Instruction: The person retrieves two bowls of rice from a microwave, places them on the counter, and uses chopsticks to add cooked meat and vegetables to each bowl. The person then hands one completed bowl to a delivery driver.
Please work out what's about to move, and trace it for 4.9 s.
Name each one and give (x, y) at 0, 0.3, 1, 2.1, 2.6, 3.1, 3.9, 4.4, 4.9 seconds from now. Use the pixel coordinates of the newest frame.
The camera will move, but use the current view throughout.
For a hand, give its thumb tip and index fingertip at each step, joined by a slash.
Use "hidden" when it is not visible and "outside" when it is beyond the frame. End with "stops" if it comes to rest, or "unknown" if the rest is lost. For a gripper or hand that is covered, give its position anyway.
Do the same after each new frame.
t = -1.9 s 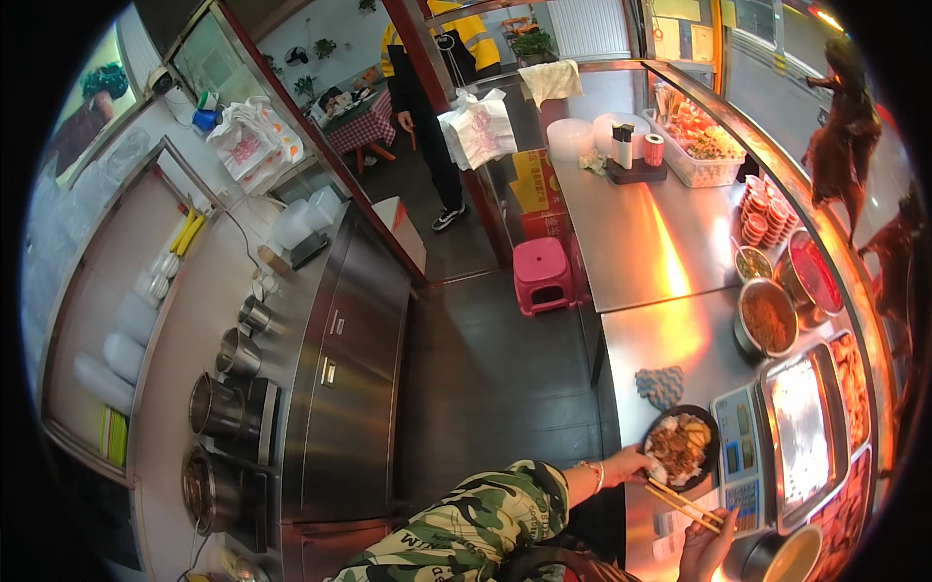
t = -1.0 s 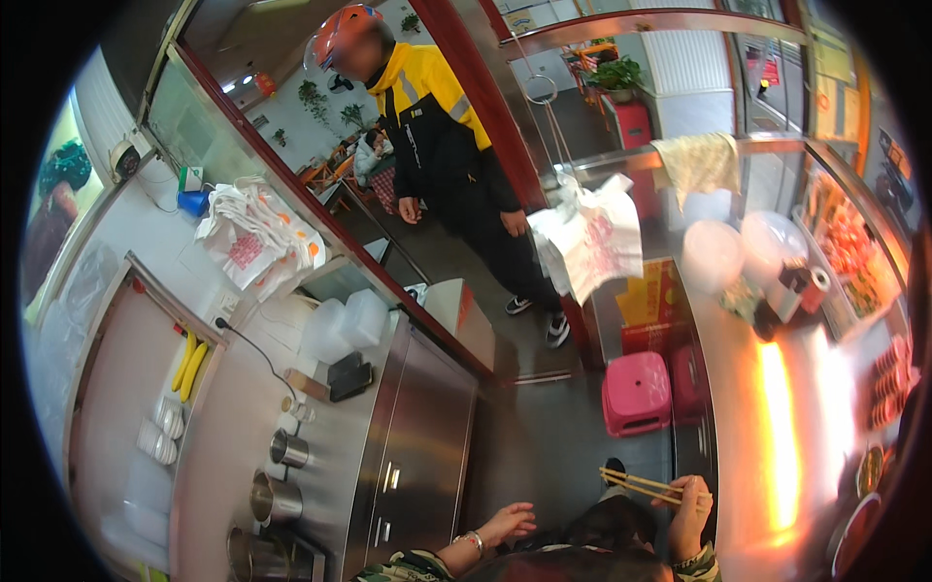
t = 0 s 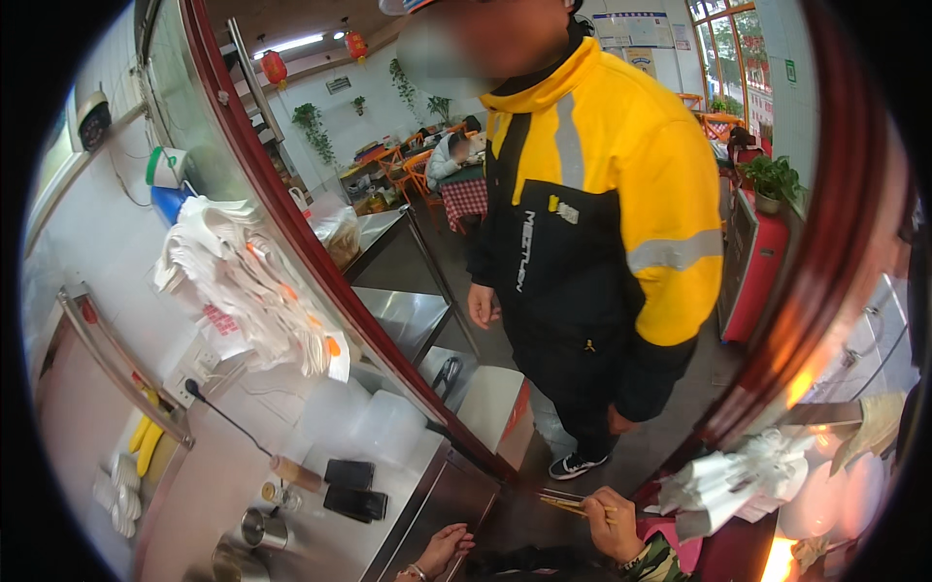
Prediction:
pair of wooden chopsticks: (568, 503) (537, 467) (413, 307) (360, 231) (373, 213) (430, 293) (485, 341) (486, 395) (543, 382)
tied takeout bag with receipt: (329, 230) (329, 230) (329, 230) (322, 207) (328, 208) (324, 193) stops
left hand: (461, 529)/(466, 527) (430, 503)/(435, 500) (396, 471)/(403, 469) (393, 489)/(394, 485) (392, 499)/(394, 495) (369, 450)/(367, 447) (291, 478)/(318, 464) (310, 397)/(305, 375) (234, 349)/(230, 339)
right hand: (588, 502)/(586, 507) (548, 461)/(548, 463) (392, 290)/(390, 297) (349, 229)/(359, 226) (372, 216)/(369, 210) (405, 275)/(404, 277) (463, 338)/(461, 347) (467, 389)/(464, 391) (521, 375)/(519, 374)

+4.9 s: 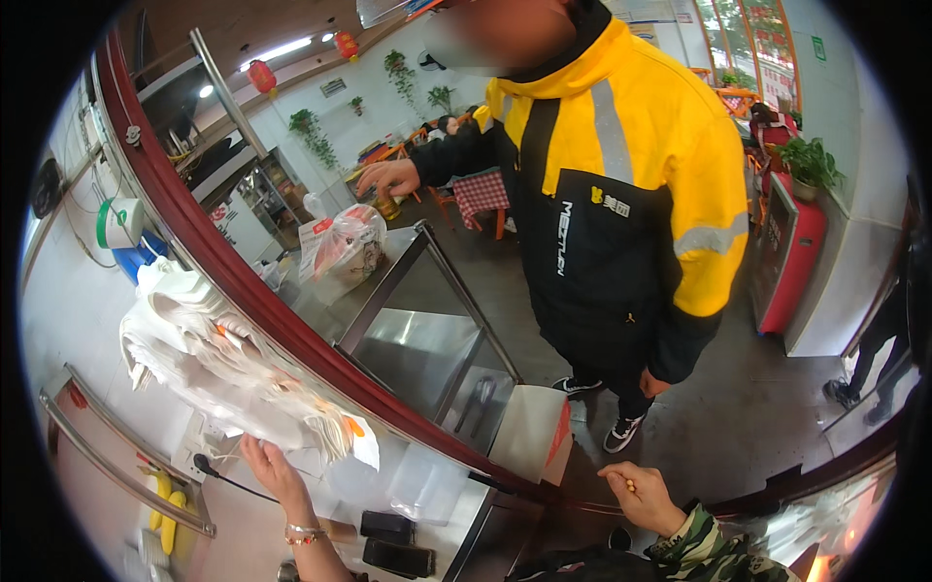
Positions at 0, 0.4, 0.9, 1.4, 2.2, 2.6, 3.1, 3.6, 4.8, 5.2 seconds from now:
pair of wooden chopsticks: (629, 485) (622, 465) hidden hidden (610, 525) (629, 511) (627, 498) (616, 498) (611, 500) (606, 496)
white plastic bag with red print: (231, 414) (231, 414) (225, 430) (217, 421) (452, 495) (559, 408) (547, 368) (534, 373) (496, 263) (496, 263)
left hand: (260, 444)/(252, 429) (260, 449)/(265, 450) (254, 452)/(254, 456) (244, 446)/(241, 455) (508, 500)/(500, 505) (488, 349)/(502, 350) (473, 353)/(487, 352) (463, 359)/(478, 360) (509, 415)/(529, 424) (509, 487)/(522, 493)
right hand: (607, 478)/(603, 474) (601, 459)/(595, 457) (596, 458)/(589, 462) (591, 485)/(587, 490) (592, 516)/(588, 514) (611, 503)/(607, 500) (609, 492)/(605, 490) (601, 493)/(597, 492) (596, 496)/(593, 494) (588, 493)/(584, 491)

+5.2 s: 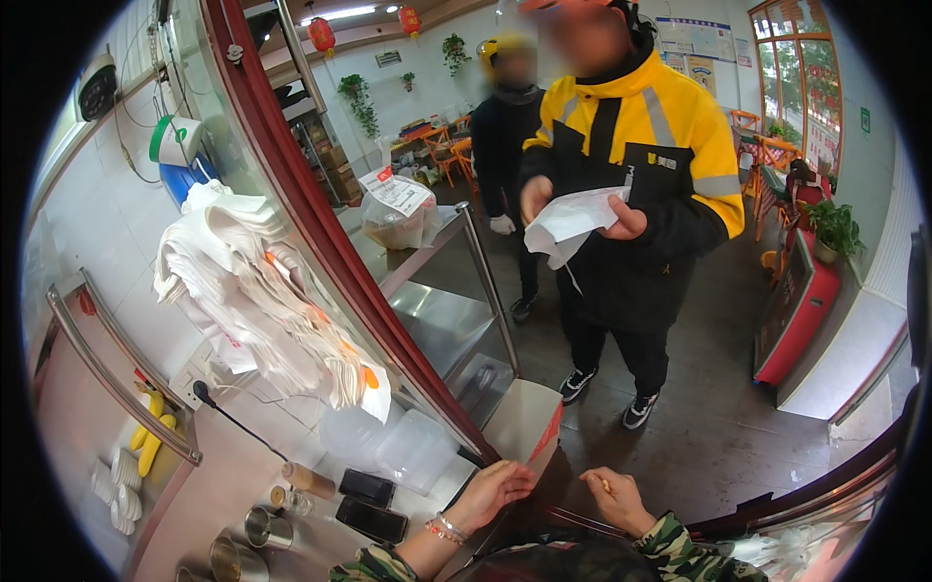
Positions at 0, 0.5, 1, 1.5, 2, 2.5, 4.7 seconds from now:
pair of wooden chopsticks: (606, 485) (584, 482) (571, 464) (574, 466) (540, 487) hidden hidden
left hand: (511, 463)/(523, 471) (494, 500)/(502, 503) (493, 510)/(503, 513) (492, 543)/(503, 544) outside outside unknown
right hand: (589, 479)/(585, 477) (567, 477)/(563, 474) (555, 459)/(551, 458) (559, 462)/(556, 464) (523, 486)/(519, 485) outside unknown

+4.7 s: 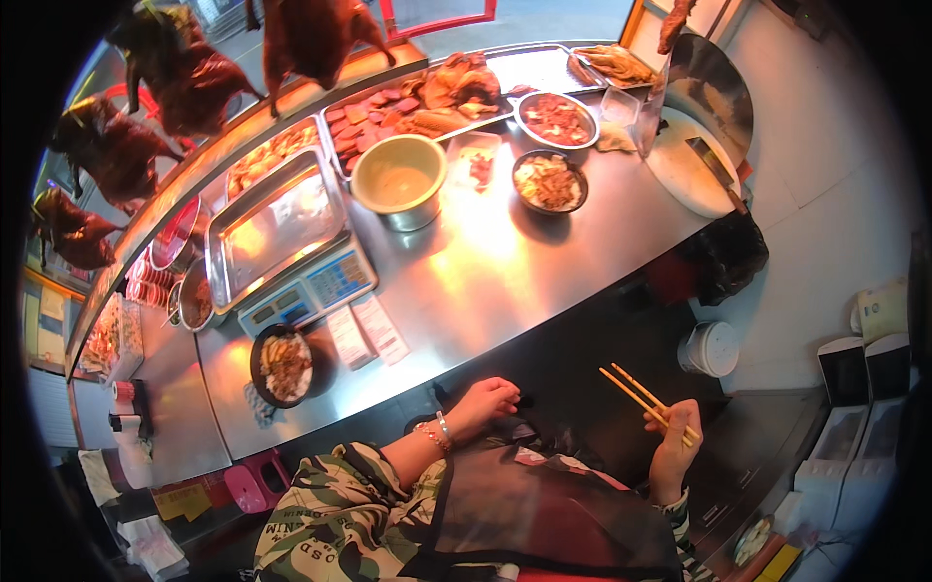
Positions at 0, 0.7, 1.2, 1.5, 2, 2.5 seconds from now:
pair of wooden chopsticks: (647, 403) (595, 330) (491, 362) (540, 403) (658, 414) (740, 488)
black bowl of rice and meat: (282, 365) (280, 363) (277, 366) (364, 322) (625, 317) (728, 378)
left hand: (508, 391)/(510, 393) (300, 396)/(312, 389) (312, 409)/(312, 385) (357, 377)/(366, 351) (543, 317)/(559, 324) (673, 338)/(672, 355)
right hand: (679, 408)/(663, 420) (630, 312)/(620, 332) (515, 347)/(511, 366) (566, 397)/(556, 414) (671, 415)/(662, 420) (746, 517)/(736, 505)

